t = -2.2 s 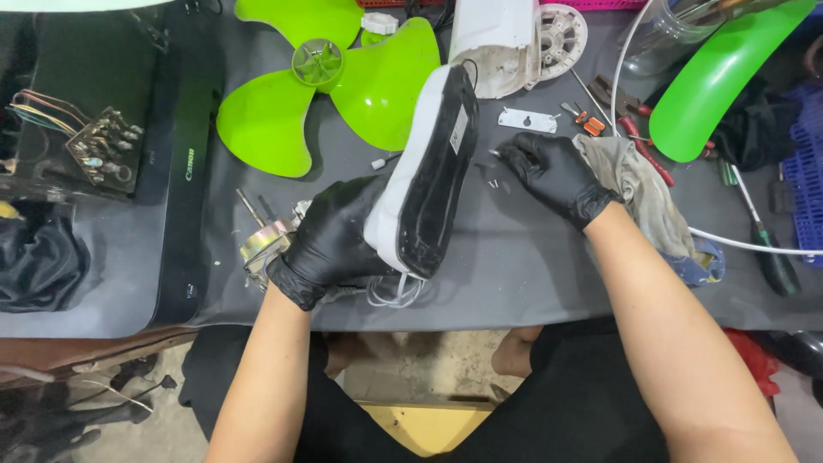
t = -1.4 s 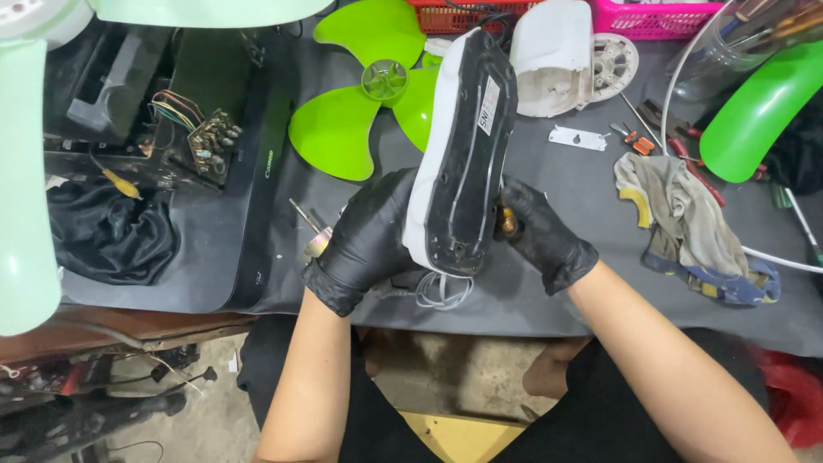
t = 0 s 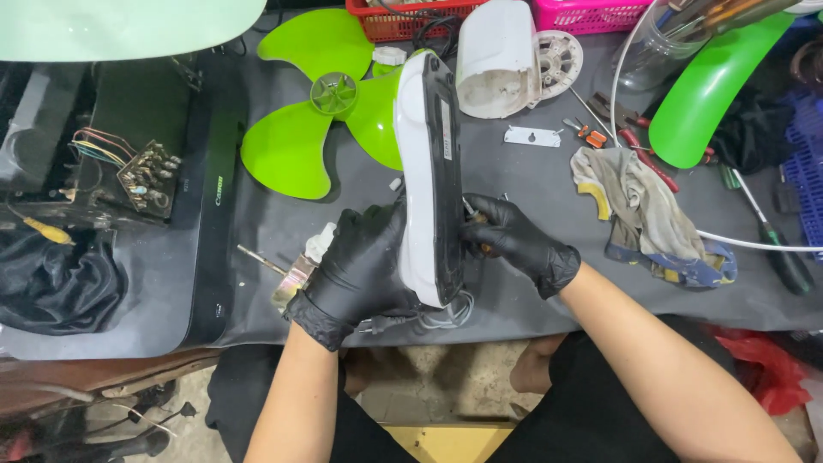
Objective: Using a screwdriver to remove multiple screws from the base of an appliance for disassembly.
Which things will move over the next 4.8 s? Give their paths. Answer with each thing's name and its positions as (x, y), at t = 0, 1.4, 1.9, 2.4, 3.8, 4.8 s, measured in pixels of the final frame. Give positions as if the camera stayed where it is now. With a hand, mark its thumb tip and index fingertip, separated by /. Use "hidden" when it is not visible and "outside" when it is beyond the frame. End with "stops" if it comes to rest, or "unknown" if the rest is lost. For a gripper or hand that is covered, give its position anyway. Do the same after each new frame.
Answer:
white fan base with black bottom plate: (430, 180) (436, 238) (429, 220) (446, 226) (473, 226) (394, 257)
stubby amber-handled screwdriver: (480, 229) (509, 228) (523, 197) (524, 211) (528, 208) (531, 234)
left hand: (429, 306)/(414, 205) (447, 276)/(426, 189) (437, 261)/(415, 182) (457, 262)/(433, 176) (485, 241)/(449, 170) (347, 237)/(364, 245)
right hand: (455, 230)/(447, 216) (500, 200)/(500, 237) (507, 198)/(497, 170) (537, 199)/(508, 200) (533, 199)/(519, 192) (516, 237)/(516, 212)

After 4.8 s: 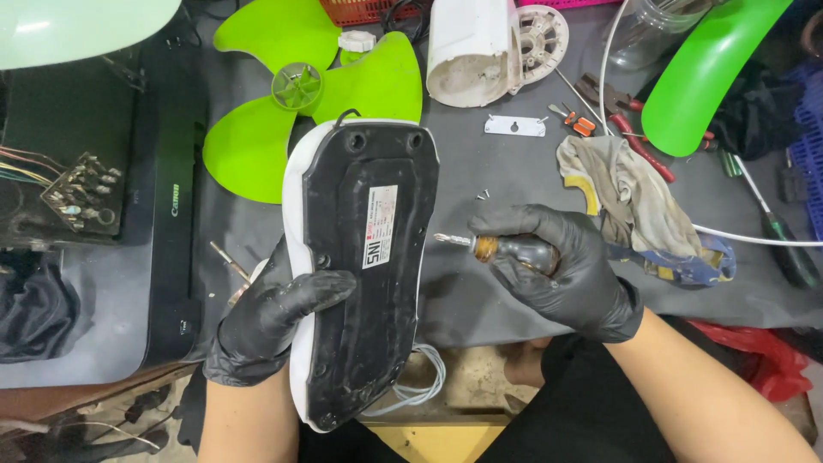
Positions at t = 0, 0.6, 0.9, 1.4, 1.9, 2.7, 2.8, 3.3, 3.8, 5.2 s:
white fan base with black bottom plate: (361, 268) (383, 266) (390, 262) (410, 262) (403, 267) (397, 263) (397, 262) (385, 268) (400, 271) (390, 271)
stubby amber-handled screwdriver: (499, 248) (494, 252) (495, 247) (489, 237) (490, 251) (482, 227) (488, 230) (483, 239) (484, 241) (477, 255)
left hand: (307, 249)/(329, 255) (383, 281)/(370, 190) (395, 284)/(387, 197) (438, 285)/(417, 196) (438, 281)/(413, 201) (430, 273)/(407, 192) (426, 278)/(407, 199) (416, 288)/(389, 185) (441, 288)/(413, 194) (419, 285)/(393, 182)
right hand: (483, 252)/(482, 224) (478, 259)/(478, 226) (482, 260)/(465, 230) (488, 227)/(469, 226) (466, 249)/(468, 243) (473, 214)/(460, 208) (469, 222)/(462, 207) (476, 238)/(456, 217) (480, 225)/(470, 233) (464, 262)/(464, 261)

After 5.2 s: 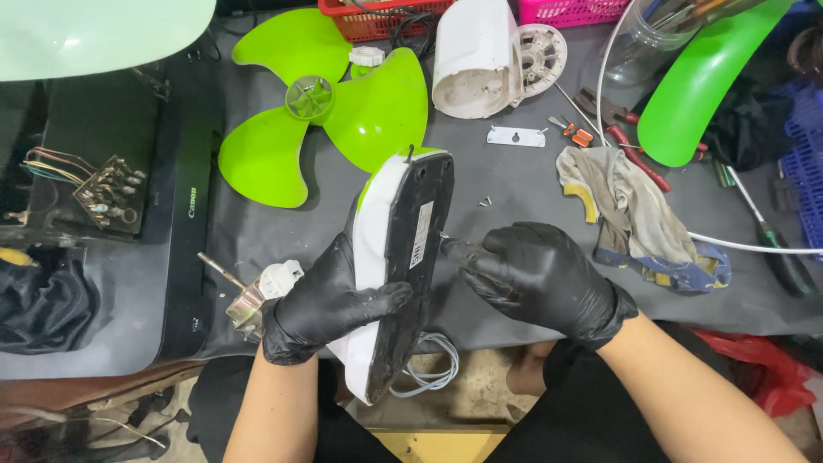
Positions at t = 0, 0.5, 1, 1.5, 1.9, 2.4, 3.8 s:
stubby amber-handled screwdriver: (481, 257) (481, 236) (488, 250) (483, 230) (485, 230) (480, 234) (486, 227)
left hand: (425, 282)/(402, 188) (431, 277)/(406, 200) (441, 279)/(394, 178) (443, 275)/(395, 168) (446, 277)/(389, 165) (442, 274)/(388, 160) (415, 281)/(383, 170)
right hand: (468, 264)/(468, 263) (481, 217)/(466, 216) (464, 251)/(477, 242) (489, 210)/(469, 196) (464, 238)/(470, 204) (478, 214)/(453, 202) (487, 216)/(471, 198)

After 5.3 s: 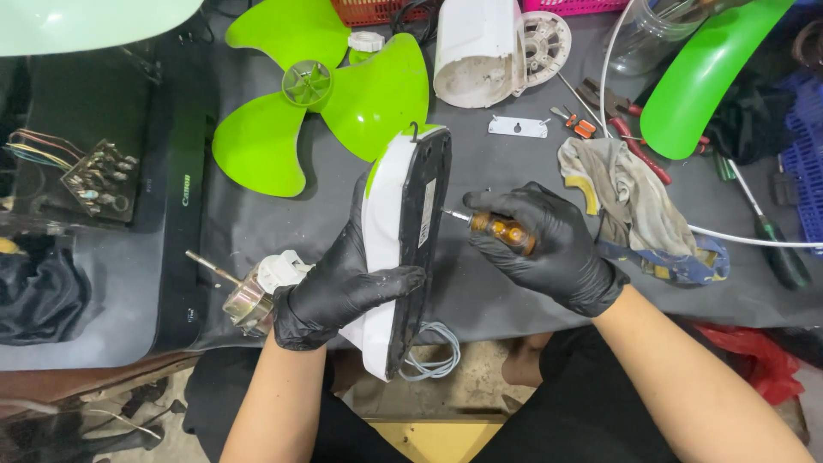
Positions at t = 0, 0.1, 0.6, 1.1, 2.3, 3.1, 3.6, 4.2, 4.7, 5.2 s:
white fan base with black bottom plate: (403, 247) (402, 250) (398, 246) (400, 248) (389, 242) (393, 243) (387, 240) (395, 242) stops
left hand: (421, 273)/(389, 158) (421, 274)/(390, 158) (418, 271)/(388, 154) (416, 271)/(390, 158) (411, 269)/(375, 157) (415, 272)/(380, 164) (430, 271)/(395, 174) (417, 263)/(376, 147) (416, 270)/(384, 154) (417, 268)/(384, 157)
right hand: (472, 237)/(473, 205) (483, 224)/(473, 193) (482, 223)/(471, 197) (508, 196)/(473, 187) (475, 236)/(474, 199) (478, 230)/(478, 191) (483, 219)/(472, 191) (496, 201)/(476, 181) (489, 226)/(491, 185) (497, 211)/(490, 175)

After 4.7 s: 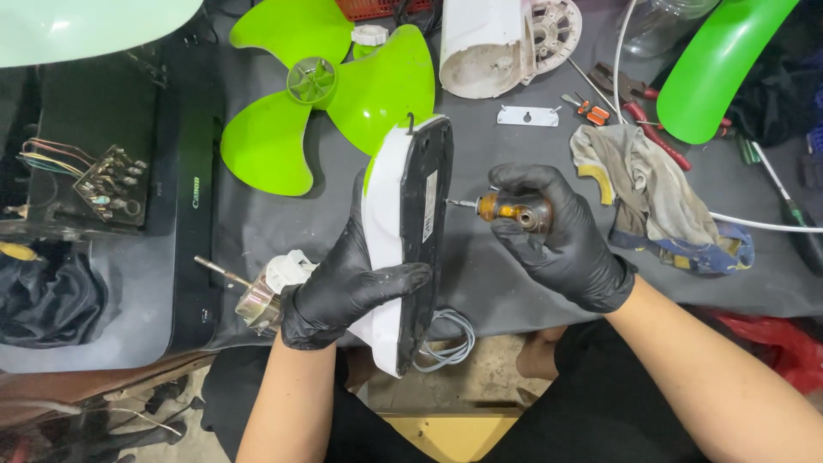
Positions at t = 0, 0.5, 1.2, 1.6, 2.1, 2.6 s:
right hand: (502, 219)/(503, 176) (509, 204)/(501, 166) (486, 211)/(478, 184) (495, 199)/(484, 183) (460, 211)/(458, 198) (457, 204)/(457, 200)

